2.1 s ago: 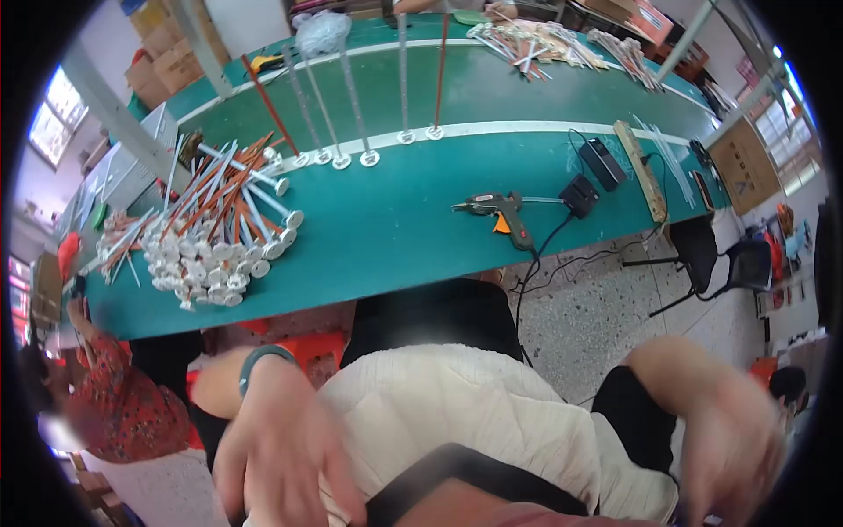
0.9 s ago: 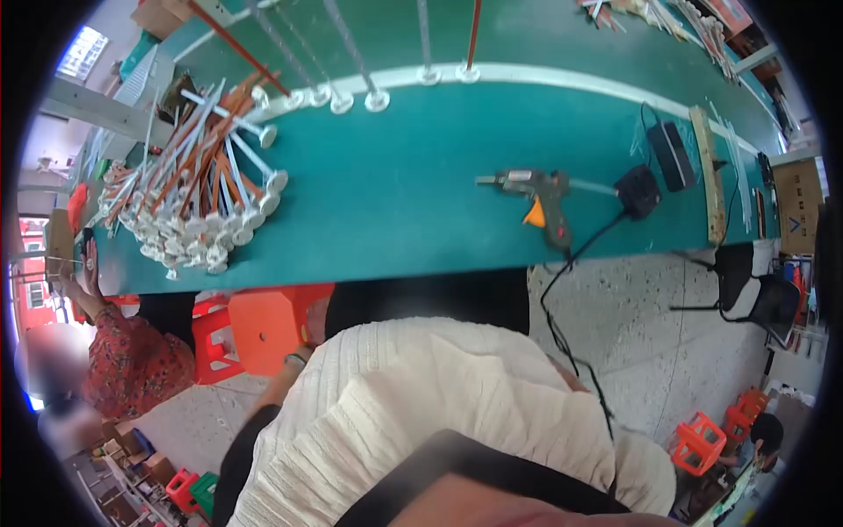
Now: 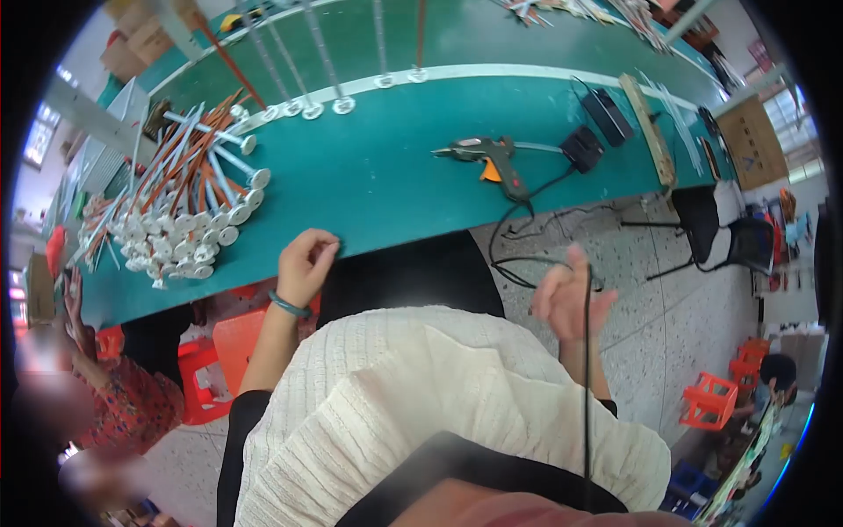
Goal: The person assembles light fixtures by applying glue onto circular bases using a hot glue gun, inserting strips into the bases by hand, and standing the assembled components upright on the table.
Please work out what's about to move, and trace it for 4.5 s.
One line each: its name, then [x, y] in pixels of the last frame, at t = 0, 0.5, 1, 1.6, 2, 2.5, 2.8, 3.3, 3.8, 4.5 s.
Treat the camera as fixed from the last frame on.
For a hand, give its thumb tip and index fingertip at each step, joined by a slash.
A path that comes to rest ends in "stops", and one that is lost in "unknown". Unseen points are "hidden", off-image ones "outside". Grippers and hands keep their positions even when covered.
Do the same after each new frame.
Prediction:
dark green hot glue gun: [494, 155] [494, 155] [494, 155] [490, 161] [496, 136] [503, 145] [503, 141] [528, 123] [548, 142] [528, 145]
black cable: [587, 296] [674, 342] [561, 311] hidden hidden hidden hidden hidden hidden hidden
left hand: [333, 246]/[332, 244] [534, 298]/[563, 272] [522, 285]/[536, 278] [309, 228]/[309, 226] [324, 214]/[326, 208] [332, 213]/[335, 208] [334, 210]/[337, 204] [338, 202]/[339, 198] [470, 156]/[471, 117] [297, 158]/[293, 163]
right hand: [623, 299]/[564, 251] [686, 294]/[637, 239] unknown

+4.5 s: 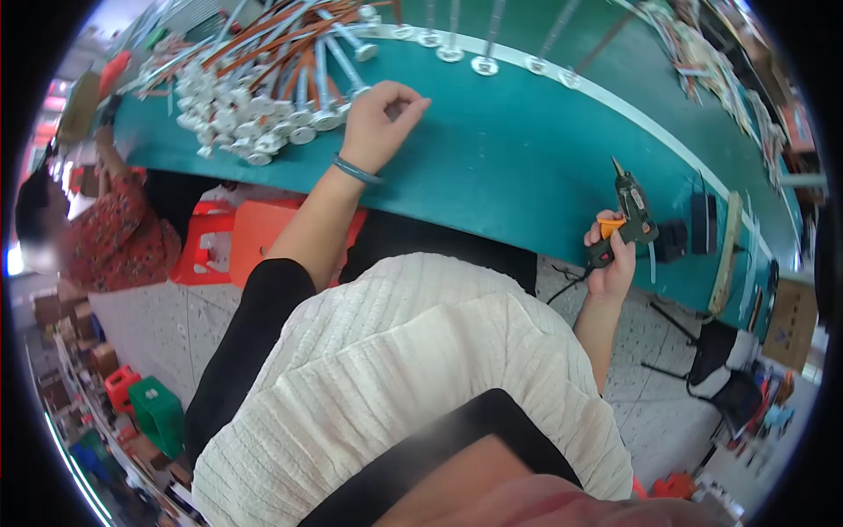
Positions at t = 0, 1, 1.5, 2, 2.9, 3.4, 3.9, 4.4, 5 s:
dark green hot glue gun: [634, 213] [621, 204] [620, 211] [619, 202] [616, 184] [596, 178] [614, 204] [620, 208] [551, 182]
bunch of strips with round white bases: [490, 33] [490, 33] [468, 7] [489, 13] [533, 5] [527, 20] [527, 20] hidden hidden
orange and silver strip with round white base: hidden hidden hidden hidden hidden hidden hidden [425, 71] [502, 109]
left hand: [422, 101]/[413, 103] outside outside [498, 35]/outside [532, 4]/[543, 6] outside [240, 38]/[236, 29] [412, 34]/[413, 28] [495, 128]/[492, 120]
right hand: [612, 231]/[614, 211] [604, 217]/[606, 205] [648, 188]/[665, 175] outside [602, 179]/[613, 152] [589, 175]/[596, 156] [625, 211]/[630, 212] [606, 237]/[622, 230] [542, 207]/[543, 188]

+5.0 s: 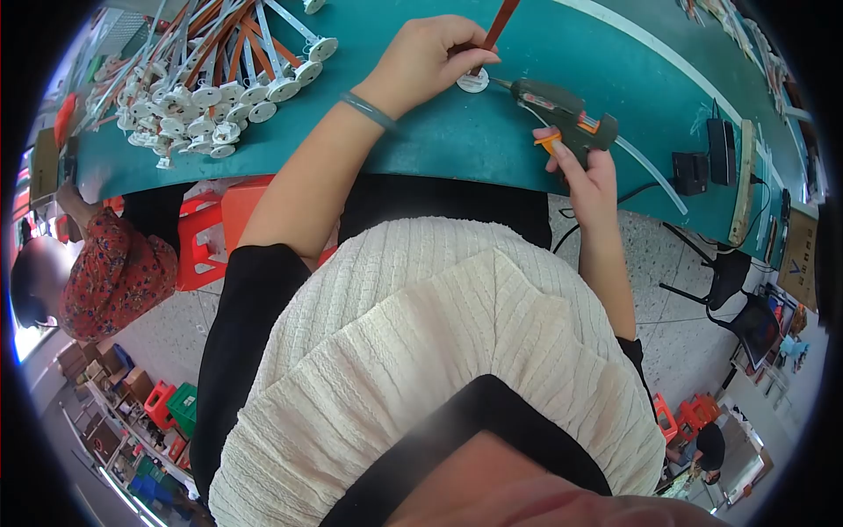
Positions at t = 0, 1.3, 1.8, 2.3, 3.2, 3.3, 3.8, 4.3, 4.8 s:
dark green hot glue gun: [564, 115] [543, 116] [540, 118] [543, 118] [553, 118] [551, 116] [550, 116] [551, 117] [565, 134]
left hand: [489, 59]/[484, 49] [489, 63]/[487, 53] [490, 64]/[485, 55] [490, 64]/[486, 57] [499, 59]/[514, 52] stops
right hand: [558, 145]/[556, 122] [531, 140]/[538, 125] [530, 142]/[535, 127] [531, 144]/[536, 134] [544, 147]/[547, 127] [542, 146]/[546, 128] [539, 141]/[547, 128] [540, 141]/[548, 127] [554, 160]/[550, 138]

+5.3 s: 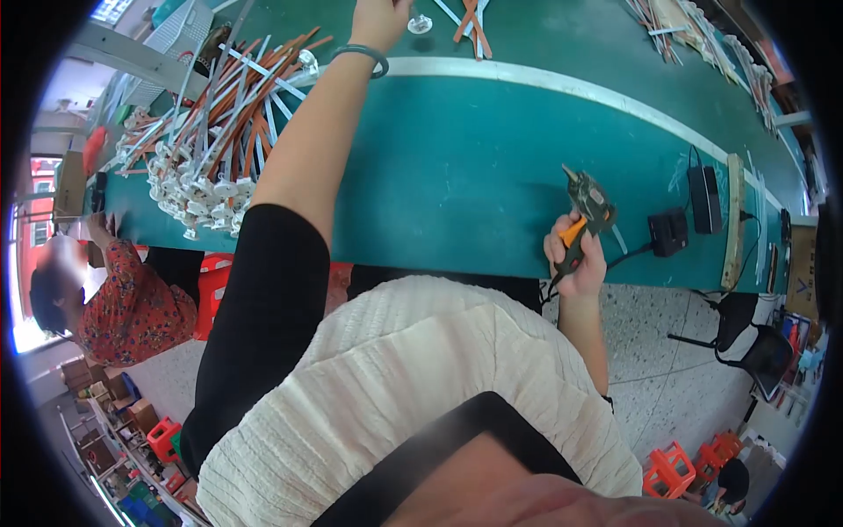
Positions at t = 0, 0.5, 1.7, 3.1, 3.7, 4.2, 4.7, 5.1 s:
dark green hot glue gun: [589, 211] [581, 205] [557, 211] [488, 198] [499, 200] [489, 196] stops
orange and silver strip with round white base: hidden hidden [365, 138] [417, 139] [411, 140] [423, 138] [415, 138] [415, 139]
left hand: outside outside [402, 125]/[416, 122] [434, 154]/[440, 144] [426, 153]/[436, 143] [425, 155]/[444, 141] [422, 152]/[437, 140] [421, 153]/[436, 141]
right hand: [592, 234]/[574, 213] [581, 235]/[565, 213] [546, 237]/[540, 216] [479, 225]/[487, 204] [488, 226]/[494, 203] [482, 223]/[489, 196] stops

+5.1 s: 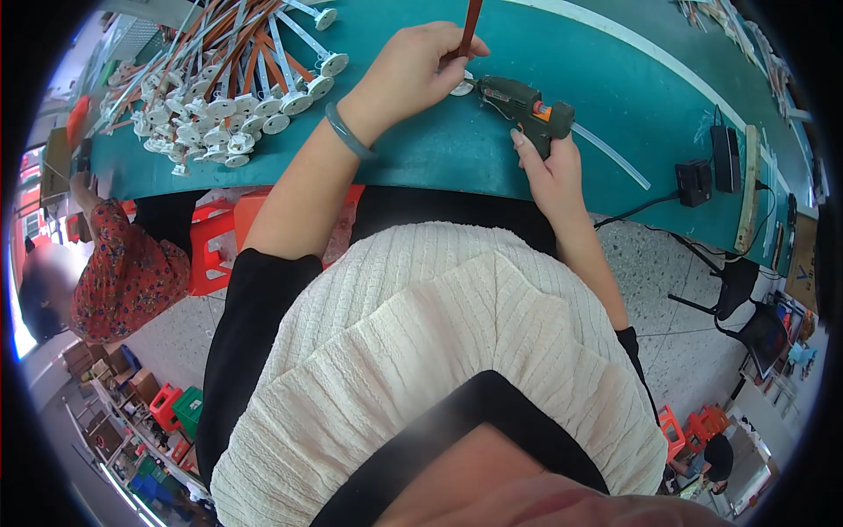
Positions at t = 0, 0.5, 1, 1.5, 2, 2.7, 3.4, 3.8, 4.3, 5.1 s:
dark green hot glue gun: [526, 109] [527, 110] [528, 112] [590, 111] [582, 108] [582, 107] [591, 116] [616, 132] [641, 145] [599, 131]
orange and silver strip with round white base: [470, 29] [470, 30] [470, 31] outside outside outside outside outside outside outside
left hand: [460, 58]/[477, 48] [461, 59]/[479, 48] [462, 59]/[479, 49] outside outside outside [68, 161]/[85, 146] outside outside unknown
right hand: [516, 138]/[526, 116] [517, 138]/[527, 116] [518, 137]/[527, 118] [595, 137]/[575, 118] [589, 127]/[568, 112] [589, 129]/[567, 112] [594, 139]/[575, 118] [618, 148]/[602, 130] [642, 149]/[643, 144] [547, 19]/outside

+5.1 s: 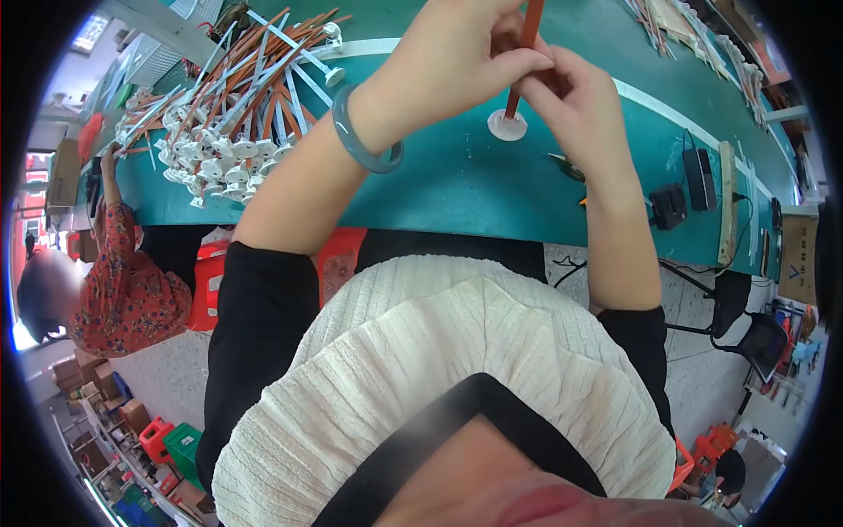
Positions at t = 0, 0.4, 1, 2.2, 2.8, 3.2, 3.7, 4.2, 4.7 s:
orange and silver strip with round white base: [524, 53] [565, 48] outside outside outside outside outside stops
left hand: [536, 57]/outside [461, 208]/[462, 197] outside outside [366, 8]/[361, 1] [426, 55]/[421, 50] [440, 89]/[440, 82] [353, 138]/[356, 99] [233, 56]/[219, 44]
right hand: [514, 83]/[514, 65] [546, 61]/[545, 64] outside outside outside outside outside [483, 157]/[482, 159] [705, 402]/[704, 402]

